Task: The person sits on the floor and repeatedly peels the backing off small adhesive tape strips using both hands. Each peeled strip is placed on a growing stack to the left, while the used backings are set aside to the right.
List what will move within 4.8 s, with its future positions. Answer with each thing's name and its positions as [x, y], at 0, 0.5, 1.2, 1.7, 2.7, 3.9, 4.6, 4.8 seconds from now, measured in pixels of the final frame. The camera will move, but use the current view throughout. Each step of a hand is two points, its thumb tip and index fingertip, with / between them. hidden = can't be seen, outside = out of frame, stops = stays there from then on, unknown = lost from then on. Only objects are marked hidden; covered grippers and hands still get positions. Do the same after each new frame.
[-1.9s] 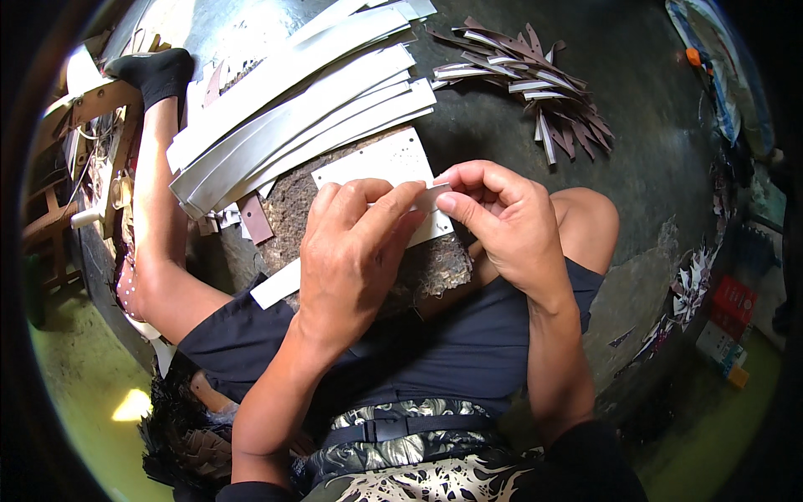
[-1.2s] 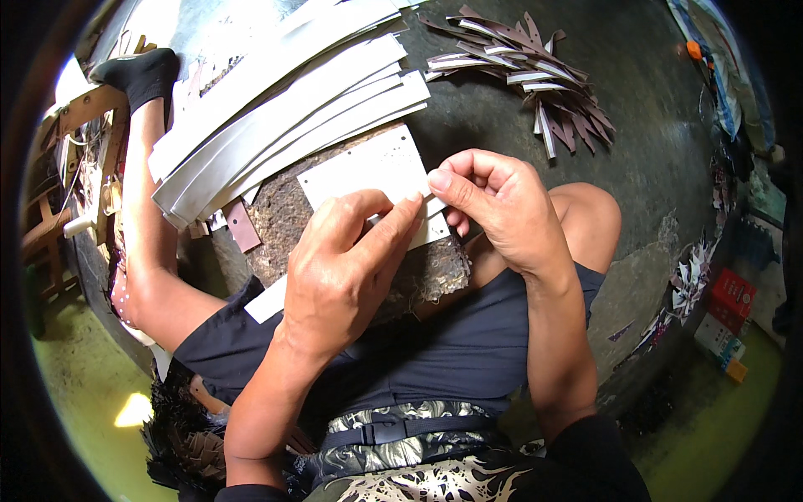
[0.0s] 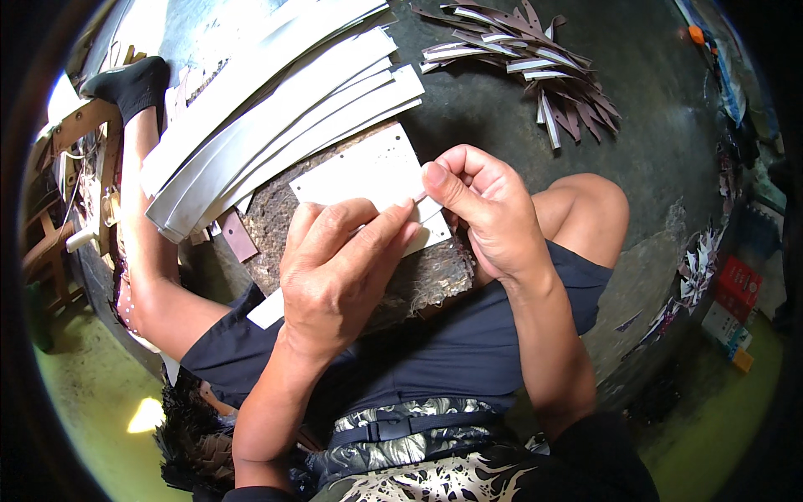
white and brown strip: [427, 210] [430, 208] [432, 209] [432, 212] [454, 196] [472, 177] [377, 247] [411, 215]
left hand: [401, 231]/[404, 206] [406, 235]/[408, 206] [406, 236]/[410, 207] [407, 238]/[410, 207] [410, 233]/[406, 214] [429, 211]/[434, 182] [341, 251]/[323, 227] [383, 258]/[386, 208]
right hand: [426, 164]/[427, 179] [433, 155]/[437, 171] [437, 149]/[443, 162] [440, 148]/[453, 162] [495, 115]/[482, 112] [473, 146]/[520, 116] [418, 220]/[422, 208] [423, 205]/[428, 200]

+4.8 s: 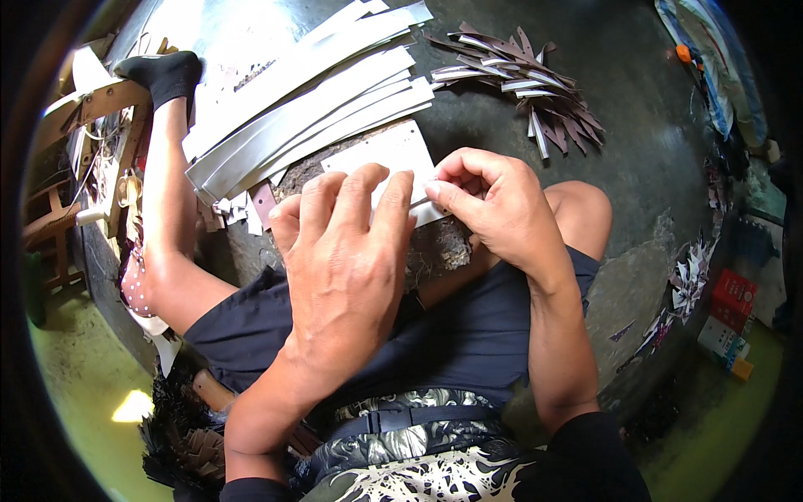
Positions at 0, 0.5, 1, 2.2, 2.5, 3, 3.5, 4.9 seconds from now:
white and brown strip: [419, 201] [358, 223] [296, 241] [290, 245] [432, 191] [435, 191] [435, 191] [444, 187]
left hand: [396, 229]/[402, 183] [358, 242]/[356, 196] [420, 206]/[422, 183] [418, 211]/[419, 188] stops
right hand: [430, 192]/[434, 189] [432, 189]/[433, 177] [441, 174]/[434, 172] [434, 160]/[429, 173] [439, 158]/[430, 171] [441, 156]/[437, 168] [443, 154]/[442, 163] [476, 141]/[483, 147]

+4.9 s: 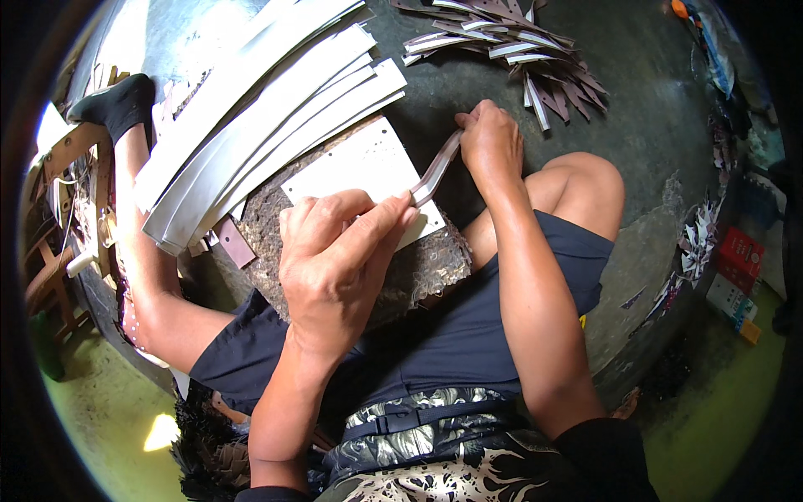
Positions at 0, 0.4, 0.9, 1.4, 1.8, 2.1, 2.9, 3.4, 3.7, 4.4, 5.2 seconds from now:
white and brown strip: [433, 176] [428, 184] [454, 159] [501, 144] [524, 47] [524, 47] hidden hidden hidden hidden hidden
white and brown strip: hidden hidden hidden hidden [291, 58] [297, 70] [299, 187] [257, 276] [266, 275] [267, 286] [265, 298]
left hand: [405, 225]/[401, 200] [404, 220]/[400, 199] [402, 224]/[404, 193] [363, 161]/[354, 134] [290, 107]/[274, 85] [286, 112]/[279, 90] [309, 204]/[279, 141] [394, 228]/[390, 189] [401, 218]/[407, 185] [405, 222]/[409, 190] [398, 215]/[400, 189]
right hand: [465, 114]/[473, 120] [454, 146]/[468, 104] [430, 155]/[452, 111] [511, 126]/[546, 103] [550, 48]/[578, 32] [418, 83]/[436, 35] [386, 168]/[392, 145] [406, 200]/[412, 181] [424, 187]/[417, 175] [421, 167]/[415, 172] [407, 168]/[411, 176]

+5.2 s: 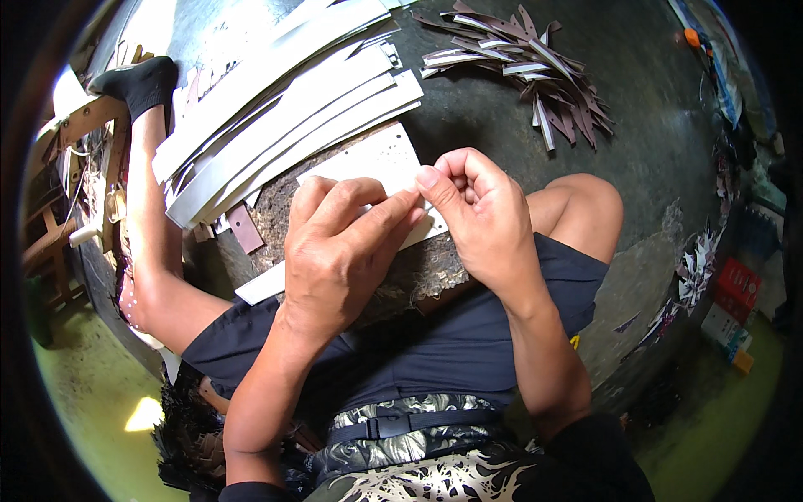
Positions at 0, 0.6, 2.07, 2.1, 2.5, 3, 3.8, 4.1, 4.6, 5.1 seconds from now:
white and brown strip: [270, 284] [428, 200] [434, 203] [435, 203] [439, 198] [441, 197] [440, 194] [449, 182] [400, 304] [341, 246]
left hand: [405, 218]/[409, 193] [401, 225]/[407, 199] [404, 228]/[411, 199] [404, 228]/[411, 199] [407, 227]/[411, 203] [407, 226]/[410, 204] [409, 226]/[414, 204] [418, 214]/[426, 191] [378, 311]/[356, 253] [273, 278]/[248, 248]
right hand: [418, 173]/[420, 182] [433, 161]/[432, 170] [453, 146]/[463, 158] [455, 145]/[464, 157] [470, 133]/[484, 140] [440, 168]/[487, 112] [442, 163]/[473, 131] [450, 156]/[483, 131] [403, 318]/[381, 269] [411, 221]/[416, 212]

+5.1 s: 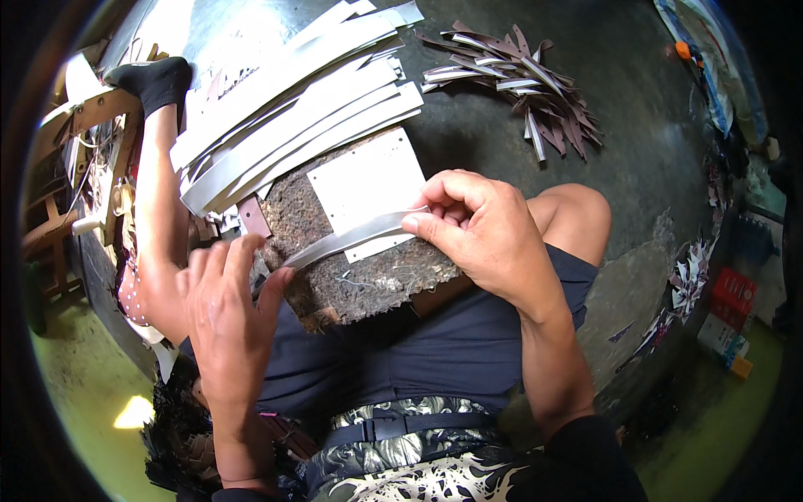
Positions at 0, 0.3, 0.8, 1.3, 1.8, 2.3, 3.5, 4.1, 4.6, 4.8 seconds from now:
white and brown strip: [345, 238] [285, 266] [284, 264] [289, 265] [285, 270] [285, 268] [432, 199] [431, 196] [436, 192] [439, 190]
left hand: [277, 270]/[256, 239] [413, 230]/[415, 184] [411, 221]/[414, 196] [415, 221]/[418, 197] [411, 218]/[415, 194] [413, 222]/[412, 197] stops
right hand: [410, 217]/[415, 210] [418, 205]/[417, 193] [430, 191]/[424, 183] [428, 178]/[423, 183] [431, 169]/[426, 186] [428, 170]/[422, 186] [440, 160]/[441, 173] [449, 157]/[450, 163] [465, 146]/[466, 153] [470, 143]/[475, 150]

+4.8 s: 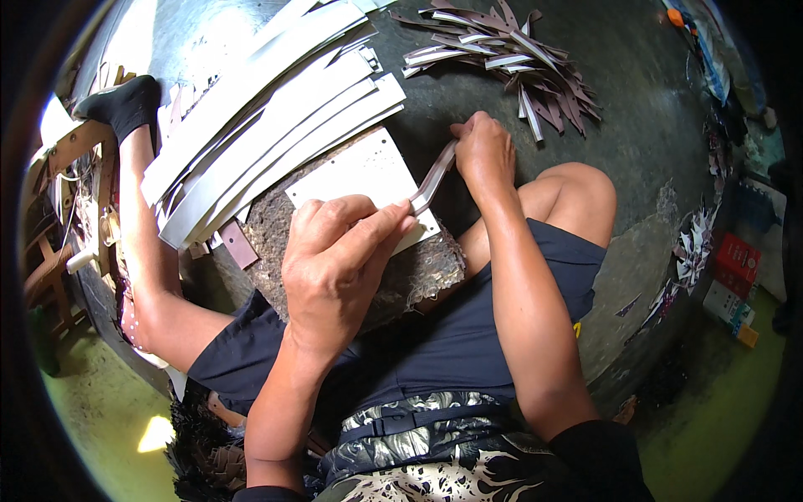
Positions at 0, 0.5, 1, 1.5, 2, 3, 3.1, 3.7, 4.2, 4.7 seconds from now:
white and brown strip: [432, 182] [437, 185] [446, 176] [459, 163] [486, 41] hidden hidden hidden hidden hidden
white and brown strip: hidden hidden hidden hidden hidden [351, 240] [264, 318] [267, 297] [266, 298] [271, 304]
left hand: [404, 230]/[400, 209] [404, 227]/[400, 205] [400, 227]/[397, 207] [419, 217]/[426, 185] [268, 92]/[261, 79] [330, 266]/[313, 222] [389, 255]/[378, 205] [393, 220]/[400, 193] stops
right hand: [461, 126]/[466, 132] [469, 141]/[479, 110] [436, 170]/[466, 125] [467, 145]/[495, 120] [509, 49]/[527, 35] [397, 227]/[394, 211] [399, 220]/[400, 204] [418, 177]/[411, 178] [415, 172]/[411, 178] [415, 161]/[414, 178]

